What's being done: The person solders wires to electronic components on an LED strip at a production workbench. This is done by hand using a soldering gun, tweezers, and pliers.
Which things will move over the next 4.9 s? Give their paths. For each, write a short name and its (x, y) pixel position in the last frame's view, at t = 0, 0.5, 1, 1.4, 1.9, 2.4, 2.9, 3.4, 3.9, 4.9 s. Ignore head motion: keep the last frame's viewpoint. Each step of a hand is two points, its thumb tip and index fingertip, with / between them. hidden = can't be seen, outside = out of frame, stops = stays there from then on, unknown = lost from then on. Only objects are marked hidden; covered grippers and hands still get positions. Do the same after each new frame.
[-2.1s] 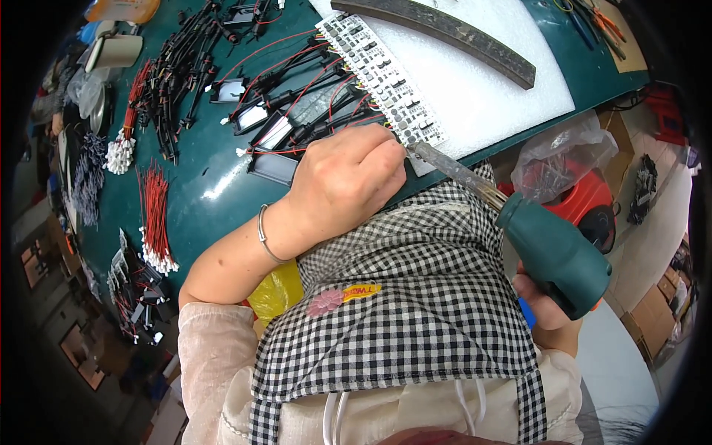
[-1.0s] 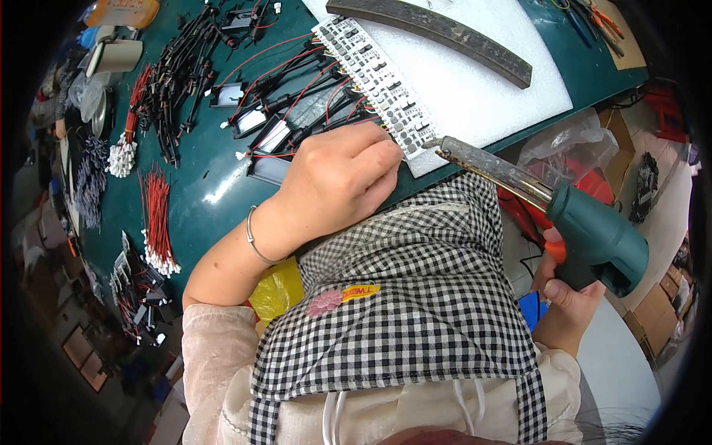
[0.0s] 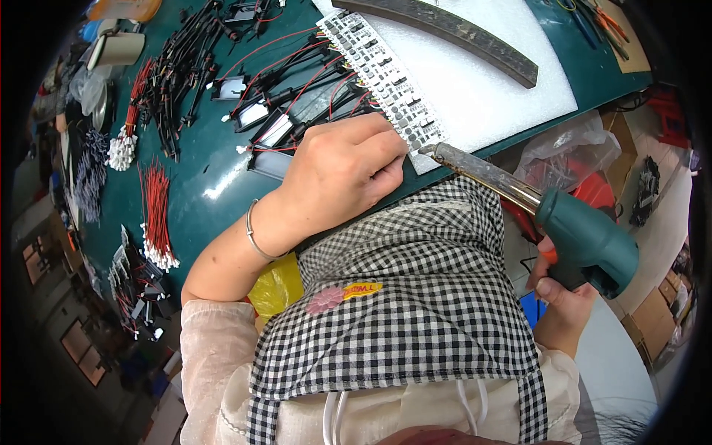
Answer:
green soldering gun: (573, 228) (550, 226) (556, 225) (596, 205) (618, 151) (611, 83) (547, 94) (573, 75) (564, 41) (592, 50)
small black plastic housing: hidden hidden hidden hidden hidden hidden hidden outside (477, 119) (508, 122)
left hand: (395, 156)/(399, 148) (393, 154)/(400, 150) (389, 162)/(399, 152) (390, 160)/(395, 150) (395, 174)/(404, 156) (329, 4)/outside outside outside (416, 176)/(411, 158) (158, 200)/(154, 209)
right hand: (539, 285)/(554, 233) (522, 281)/(535, 235) (520, 286)/(536, 234) (553, 270)/(568, 201) (584, 231)/(580, 156) (565, 110)/(575, 70) (503, 111)/(510, 102) (521, 99)/(536, 72) (490, 144)/(517, 52) (532, 142)/(555, 58)

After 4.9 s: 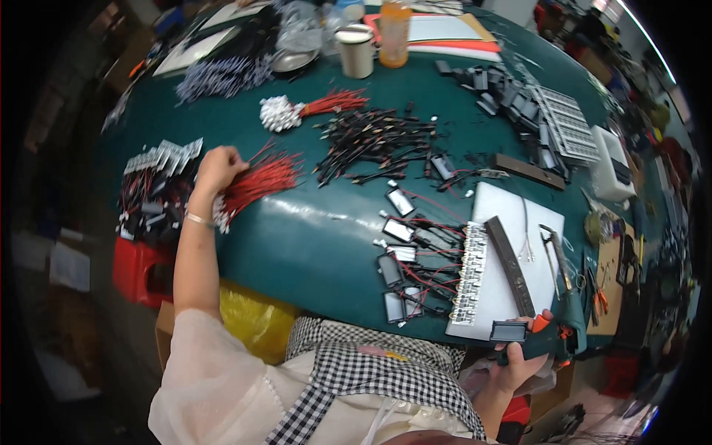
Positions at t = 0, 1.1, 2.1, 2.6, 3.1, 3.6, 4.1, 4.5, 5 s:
green soldering gun: (570, 315) (600, 317) (587, 318) (587, 319) (571, 315) (559, 308) (533, 303) (556, 324) (549, 311)
small black plastic housing: (508, 330) (539, 328) (525, 336) (517, 334) (507, 327) (492, 328) (483, 312) hidden hidden
red wire with white connector: (258, 154) (521, 309) (516, 321) (502, 313) (509, 325) (512, 334) (508, 330) (491, 319) (462, 310)
left hand: (248, 165)/(238, 164) (502, 305)/(505, 304) (501, 315)/(503, 315) (497, 322)/(516, 308) (497, 330)/(507, 318) (498, 339)/(514, 324) (496, 320)/(498, 317) (483, 312)/(479, 309) (478, 321)/(474, 319)
right hand: (516, 343)/(550, 311) (554, 343)/(575, 306) (540, 349)/(564, 309) (524, 349)/(561, 312) (496, 339)/(549, 306) (483, 336)/(537, 302) (467, 326)/(511, 302) (495, 342)/(533, 313) (485, 330)/(528, 303)

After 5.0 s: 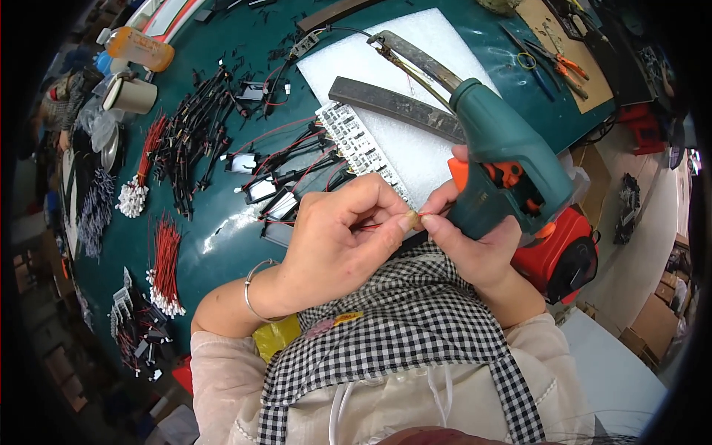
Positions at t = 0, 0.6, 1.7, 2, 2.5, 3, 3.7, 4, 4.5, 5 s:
green soldering gun: (497, 136) (496, 133) (529, 252) (522, 246) (519, 243) (559, 224) (564, 225) (564, 224) (562, 226) (557, 234)
left hand: (403, 222)/(396, 223) (405, 216)/(397, 218) (369, 215)/(364, 218) (369, 214)/(367, 214) (368, 212)/(366, 214) (368, 212)/(366, 213) (365, 226)/(367, 218) (366, 225)/(372, 213) (374, 220)/(374, 214) (372, 222)/(369, 217)
right hand: (425, 223)/(457, 147) (428, 218)/(456, 145) (510, 313)/(504, 260) (500, 308)/(503, 264) (503, 309)/(509, 263) (533, 297)/(540, 226) (535, 300)/(543, 229) (534, 298)/(541, 230) (531, 301)/(543, 229) (531, 300)/(536, 240)

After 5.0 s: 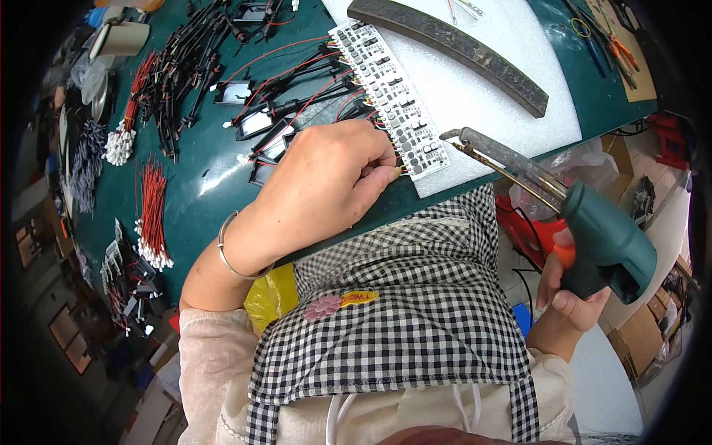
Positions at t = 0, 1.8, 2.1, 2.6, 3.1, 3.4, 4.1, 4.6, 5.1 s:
green soldering gun: (599, 225) (561, 232) (566, 230) (560, 235) (597, 230) (605, 220) (615, 196) (620, 183) (553, 30)
right hand: (559, 294)/(572, 224) (530, 299)/(552, 241) (535, 299)/(558, 236) (534, 293)/(555, 242) (560, 293)/(575, 226) (554, 293)/(570, 215) (566, 280)/(571, 193) (574, 264)/(583, 181) (520, 87)/(558, 38)

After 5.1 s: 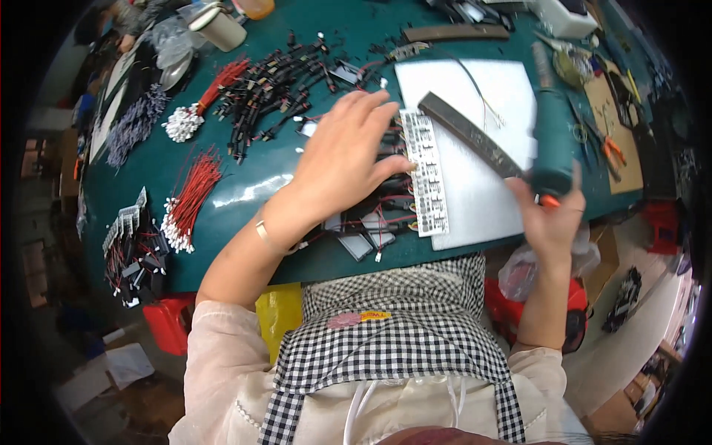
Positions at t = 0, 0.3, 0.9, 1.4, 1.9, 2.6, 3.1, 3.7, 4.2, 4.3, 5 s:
green soldering gun: (552, 145) (504, 139) (511, 136) (516, 128) (521, 123) (512, 135) (585, 164) (570, 168) (572, 179) (570, 177) (564, 171)
white circuit strip with wires: (425, 172) (432, 177) (153, 136) (38, 301) (48, 321) (119, 230) (123, 215) stops
left hand: (407, 164)/(396, 112) (420, 141)/(410, 116) (123, 163)/(118, 147) (55, 238)/(53, 231) (57, 317)/(54, 314) (128, 217)/(131, 227) (93, 163)/(87, 156) (486, 11)/outside (487, 14)/outside (486, 12)/outside outside
right hand: (521, 184)/(554, 150) (500, 178)/(523, 136) (503, 171)/(527, 133) (507, 159)/(532, 125) (510, 155)/(535, 121) (519, 163)/(542, 133) (565, 181)/(599, 167) (561, 186)/(589, 171) (560, 185)/(589, 175) (559, 183)/(589, 174) (561, 198)/(586, 171)

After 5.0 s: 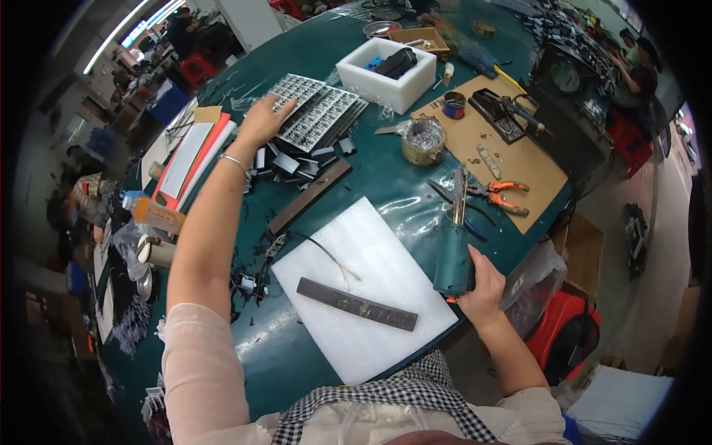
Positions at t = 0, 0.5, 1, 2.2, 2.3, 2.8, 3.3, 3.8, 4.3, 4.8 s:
green soldering gun: (452, 256) (451, 267) (438, 262) (385, 276) (380, 271) (361, 285) (334, 283) (486, 277) (430, 296) (347, 326)
white circuit board panel: (295, 98) (282, 98) (251, 82) (341, 345) (341, 345) (341, 348) (322, 355) (333, 316) (356, 311) (376, 314)
dark flat metal bar: (357, 305) (357, 305) (357, 305) (357, 305) (357, 305) (357, 305) (357, 305) (433, 296) (390, 316) (328, 302)
left hand: (292, 100)/(275, 96) (272, 116)/(255, 118) (219, 116)/(219, 107) (284, 354)/(282, 355) (277, 352)/(272, 347) (308, 306)/(304, 296) (277, 323)/(268, 328) (274, 321)/(282, 322) (324, 337)/(329, 331) (306, 330)/(301, 321)
right hand: (465, 277)/(471, 244) (453, 277)/(469, 249) (446, 282)/(456, 251) (397, 304)/(395, 261) (393, 307)/(389, 262) (379, 310)/(368, 278) (365, 310)/(355, 273) (436, 313)/(469, 276) (403, 346)/(436, 299) (373, 350)/(372, 323)

